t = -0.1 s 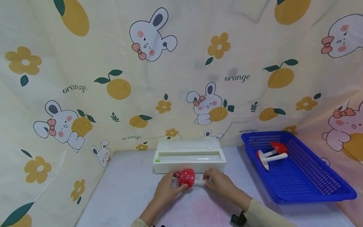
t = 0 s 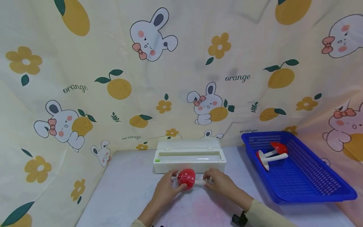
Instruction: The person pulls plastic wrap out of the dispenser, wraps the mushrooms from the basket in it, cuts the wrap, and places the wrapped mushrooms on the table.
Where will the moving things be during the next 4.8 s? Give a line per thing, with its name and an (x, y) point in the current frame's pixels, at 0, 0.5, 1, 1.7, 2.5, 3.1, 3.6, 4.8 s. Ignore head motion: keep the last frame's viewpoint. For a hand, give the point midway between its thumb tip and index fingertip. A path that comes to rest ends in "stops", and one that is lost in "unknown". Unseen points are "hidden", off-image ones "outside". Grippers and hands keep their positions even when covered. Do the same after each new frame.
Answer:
clear plastic wrap sheet: (196, 176) (179, 178) stops
left hand: (185, 178) (164, 166) (167, 158) stops
right hand: (208, 183) (203, 172) (191, 161) (181, 156) (169, 156) (165, 157) (163, 159) (163, 160)

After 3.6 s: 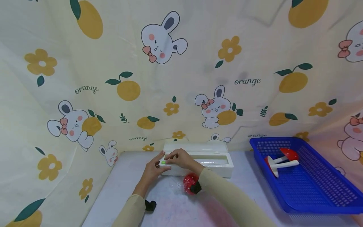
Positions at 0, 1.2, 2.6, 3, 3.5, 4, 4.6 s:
green slide cutter: (163, 162) (164, 163) (201, 163) (225, 164) (230, 164) stops
left hand: (171, 159) (171, 159) (171, 158) (171, 159) (172, 159) (172, 159) (174, 167)
right hand: (169, 161) (169, 162) (206, 164) (228, 165) (235, 166) (230, 164) (226, 168)

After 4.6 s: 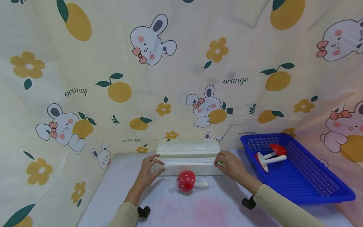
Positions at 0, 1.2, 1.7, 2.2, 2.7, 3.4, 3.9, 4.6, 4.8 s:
left hand: (168, 167) (182, 185) (183, 180) (187, 180) (185, 178) (183, 178) (184, 181) (179, 173) (180, 173)
right hand: (218, 166) (208, 187) (203, 184) (200, 186) (200, 184) (200, 184) (201, 187) (200, 184) (201, 183)

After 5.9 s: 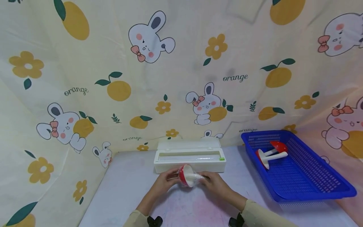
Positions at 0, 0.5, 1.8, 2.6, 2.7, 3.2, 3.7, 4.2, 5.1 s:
red and white toy mushroom: (188, 176) (186, 177) (183, 177) (180, 178) (179, 177) (165, 175) (151, 173) (143, 169) (140, 162)
clear plastic wrap sheet: (190, 177) (188, 177) (185, 179) (181, 179) (180, 178) (166, 177) (151, 175) (143, 172) (140, 165)
left hand: (184, 174) (182, 170) (178, 173) (177, 172) (175, 172) (163, 170) (150, 167) (143, 163) (143, 157)
right hand: (201, 178) (200, 179) (200, 187) (196, 191) (195, 191) (203, 183) (216, 167) (221, 159) (220, 160)

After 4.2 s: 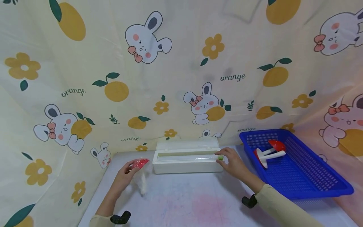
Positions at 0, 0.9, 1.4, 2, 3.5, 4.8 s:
red and white toy mushroom: (141, 170) (139, 163) (144, 162) (141, 164) stops
clear plastic wrap sheet: (142, 172) (138, 165) (143, 165) stops
clear plastic wrap sheet: (189, 158) (189, 158) (188, 158) (189, 158) (189, 155) (189, 148)
left hand: (142, 163) (142, 158) (148, 157) (167, 156) (167, 153) (165, 140)
right hand: (219, 158) (218, 160) (219, 159) (219, 158) (219, 150) (221, 137)

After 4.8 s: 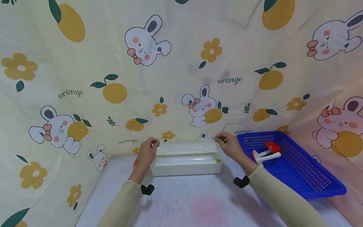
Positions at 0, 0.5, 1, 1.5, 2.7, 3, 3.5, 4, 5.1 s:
clear plastic wrap sheet: (187, 150) (186, 147) (186, 144) (186, 142) (186, 142) (186, 141) (186, 145) (185, 155) (189, 183)
left hand: (163, 142) (162, 136) (161, 130) (160, 126) (157, 124) (156, 123) (154, 130) (151, 148) (158, 194)
right hand: (219, 139) (219, 133) (221, 127) (221, 123) (222, 123) (222, 121) (223, 130) (224, 152) (230, 193)

